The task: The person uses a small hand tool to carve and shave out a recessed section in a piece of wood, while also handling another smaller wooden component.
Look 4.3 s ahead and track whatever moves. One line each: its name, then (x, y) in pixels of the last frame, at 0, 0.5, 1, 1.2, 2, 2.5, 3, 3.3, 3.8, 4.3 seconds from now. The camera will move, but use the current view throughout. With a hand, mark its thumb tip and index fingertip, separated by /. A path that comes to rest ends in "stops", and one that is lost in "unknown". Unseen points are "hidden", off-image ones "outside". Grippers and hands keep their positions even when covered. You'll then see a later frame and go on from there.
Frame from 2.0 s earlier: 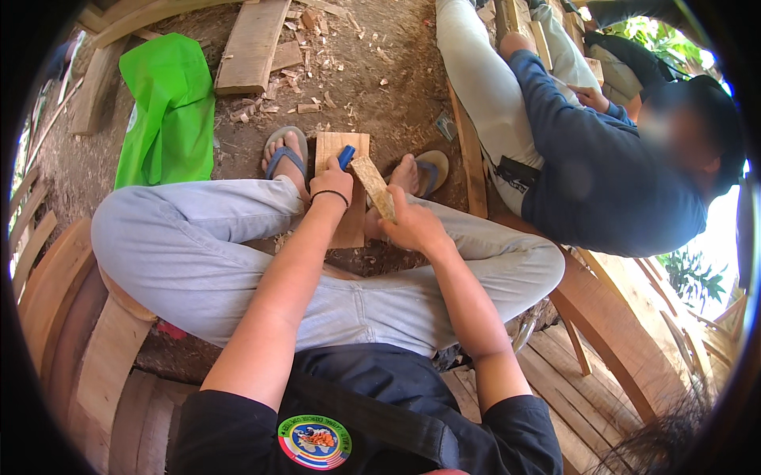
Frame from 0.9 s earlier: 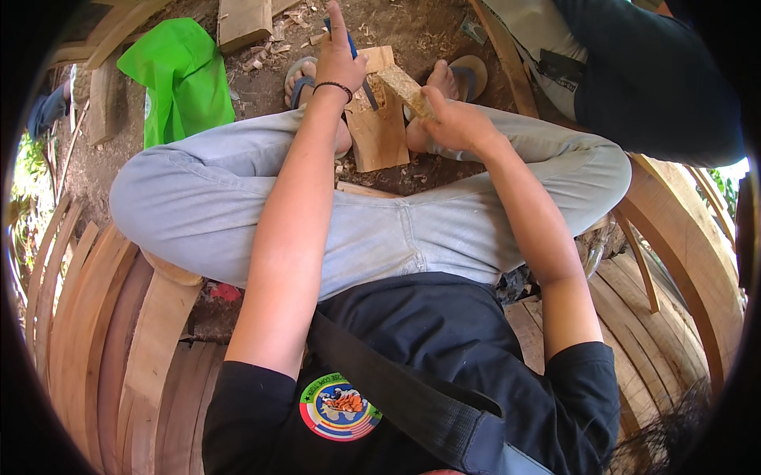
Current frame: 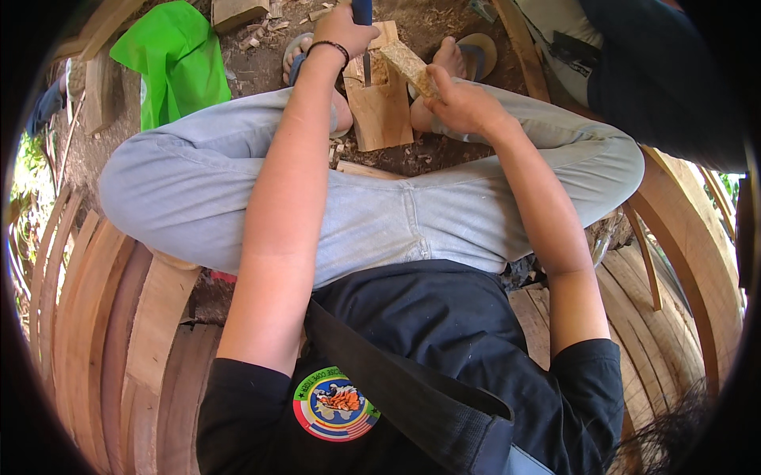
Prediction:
blue-handled chisel: (364, 28) (357, 31) (363, 28) (371, 33) (368, 35) (365, 37) (368, 40) (352, 56) (382, 49) (376, 56)
small wooden block mallet: (409, 68) (410, 69) (418, 62) (447, 18) (412, 63) (410, 66) outside outside outside hidden
left hand: (369, 32)/(355, 16) (363, 23)/(348, 22) (370, 25)/(361, 19) (379, 26)/(369, 22) (374, 19)/(364, 18) (373, 20)/(364, 17) (376, 13)/(373, 5) (348, 26)/(341, 19) (383, 11)/(375, 5) (378, 19)/(368, 19)
right hand: (430, 100)/(433, 72) (431, 98)/(434, 70) (428, 67)/(438, 55) (450, 21)/(455, 18) (415, 87)/(430, 58) (414, 94)/(427, 61) outside outside outside outside

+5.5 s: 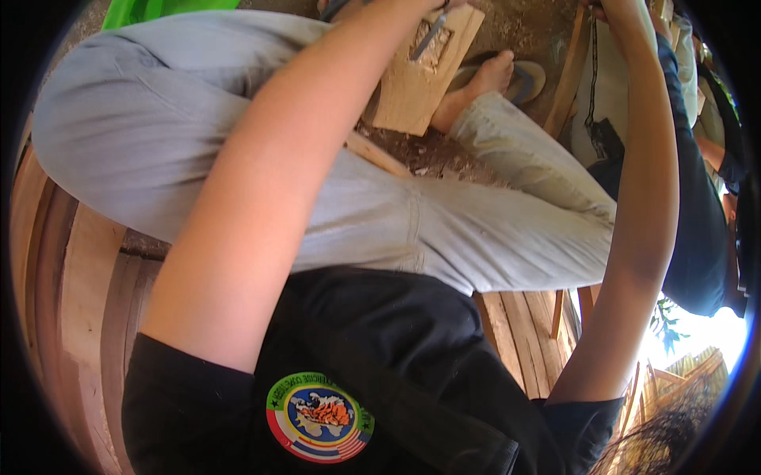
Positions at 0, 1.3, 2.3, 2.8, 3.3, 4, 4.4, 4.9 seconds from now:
blue-handled chisel: (433, 30) (432, 28) (424, 32) (422, 35) (427, 38) (417, 22) (445, 39) (463, 35)
small wooden block mallet: hidden hidden (566, 22) hidden hidden (519, 27) (543, 63) (545, 101)
left hand: (470, 1)/outside outside outside outside outside outside (443, 64)/(445, 37) (456, 57)/(456, 34)

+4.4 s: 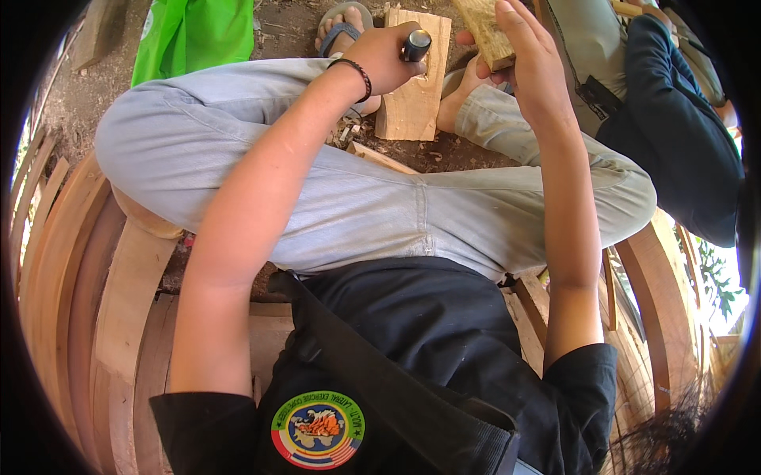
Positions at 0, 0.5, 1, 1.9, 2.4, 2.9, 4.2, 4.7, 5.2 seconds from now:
blue-handled chisel: (415, 46) (428, 38) (425, 41) (427, 44) (427, 45) (431, 43) (406, 61) (405, 56) (417, 66)
small wooden block mallet: (486, 28) (504, 60) (503, 69) (496, 70) (496, 74) (485, 74) (507, 88) (539, 97) (534, 98)
left hand: (421, 67)/(415, 45) (429, 58)/(423, 39) (428, 57)/(428, 34) (430, 53)/(428, 33) (431, 55)/(427, 37) (430, 57)/(429, 40) (425, 44)/(416, 18) (413, 21)/(398, 6) (426, 43)/(413, 24)
right hand: (500, 5)/outside (527, 37)/(512, 11) (520, 40)/(506, 15) (510, 42)/(496, 17) (511, 45)/(497, 20) (514, 95)/(522, 45) (525, 79)/(524, 44) (552, 77)/(554, 38) (557, 76)/(550, 48)

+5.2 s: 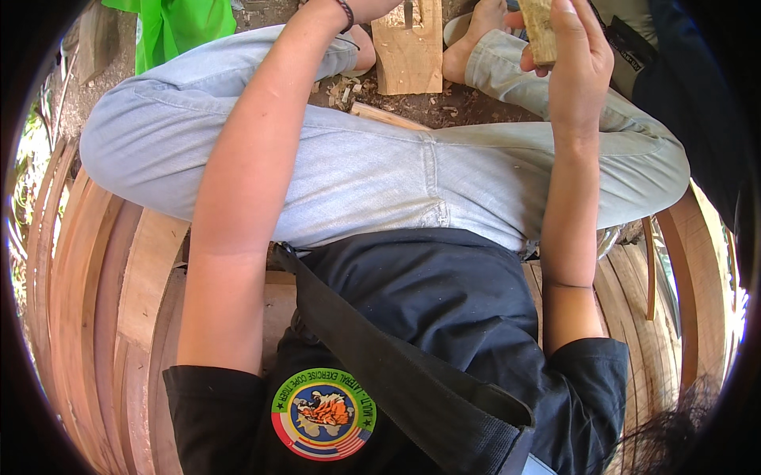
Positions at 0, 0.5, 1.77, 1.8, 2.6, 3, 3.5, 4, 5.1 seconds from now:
blue-handled chisel: (408, 13) (402, 13) (400, 9) (400, 7) outside outside outside (414, 4) outside
small wooden block mallet: (539, 28) (518, 27) (508, 17) (507, 17) outside outside (514, 3) (512, 10) (509, 12)
left hand: outside outside outside outside (442, 20)/(449, 21) (472, 23)/(472, 15) outside outside (440, 6)/outside
right hand: outside (537, 6)/outside (525, 1)/outside (525, 0)/outside outside outside outside outside outside

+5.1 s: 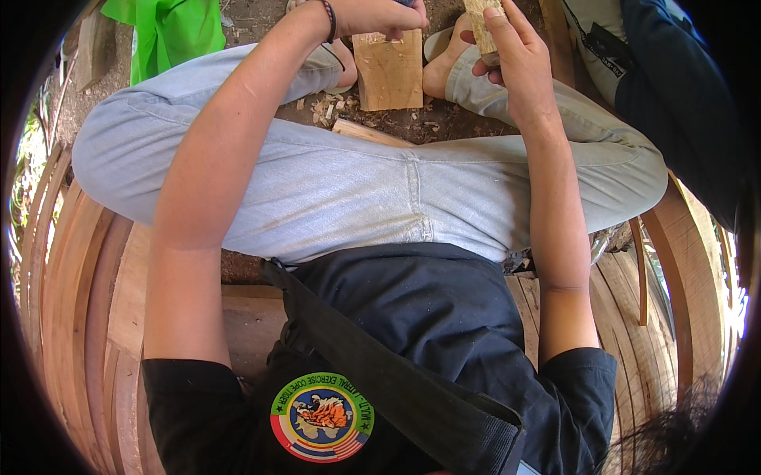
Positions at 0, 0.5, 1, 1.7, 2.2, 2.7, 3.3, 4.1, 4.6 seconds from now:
blue-handled chisel: (403, 6) (407, 5) outside (396, 31) (385, 10) (381, 14) (377, 19) (390, 28) (398, 4)
small wooden block mallet: (485, 25) (489, 24) outside (527, 23) (517, 27) (535, 31) (523, 33) (489, 25) (536, 7)
left hand: (417, 22)/(420, 10) (421, 24)/(423, 12) (431, 19)/(436, 10) outside (410, 35)/(398, 22) (441, 14)/(421, 15) outside (422, 3)/(405, 11) (422, 14)/(415, 19)
right hand: (490, 9)/outside (499, 13)/outside outside (539, 17)/outside (540, 9)/outside (563, 10)/outside (547, 2)/outside (499, 12)/outside (452, 18)/outside

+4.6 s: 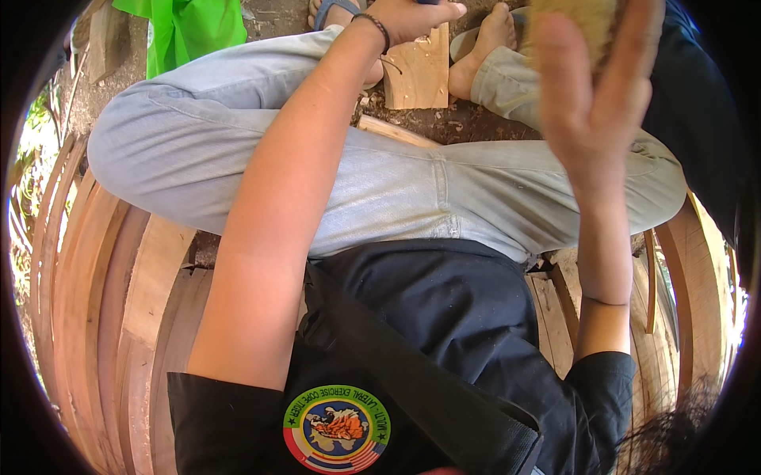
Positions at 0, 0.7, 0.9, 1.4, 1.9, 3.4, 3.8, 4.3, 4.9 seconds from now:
blue-handled chisel: (427, 4) (377, 7) (386, 15) (397, 6) outside (397, 28) (402, 36) (375, 23) (344, 11)
small wooden block mallet: (577, 30) (512, 42) (508, 42) (504, 38) (457, 10) (496, 54) (520, 59) (427, 25) (483, 19)
left hand: (451, 14)/(443, 19) outside outside (435, 11)/(424, 18) (444, 11)/outside outside (408, 4)/(408, 6) (413, 13)/outside outside
right hand: (495, 32)/outside (530, 31)/(522, 7) (520, 27)/(515, 5) (519, 34)/outside (495, 43)/outside (516, 40)/(503, 3) (486, 11)/outside (439, 32)/outside (492, 30)/outside

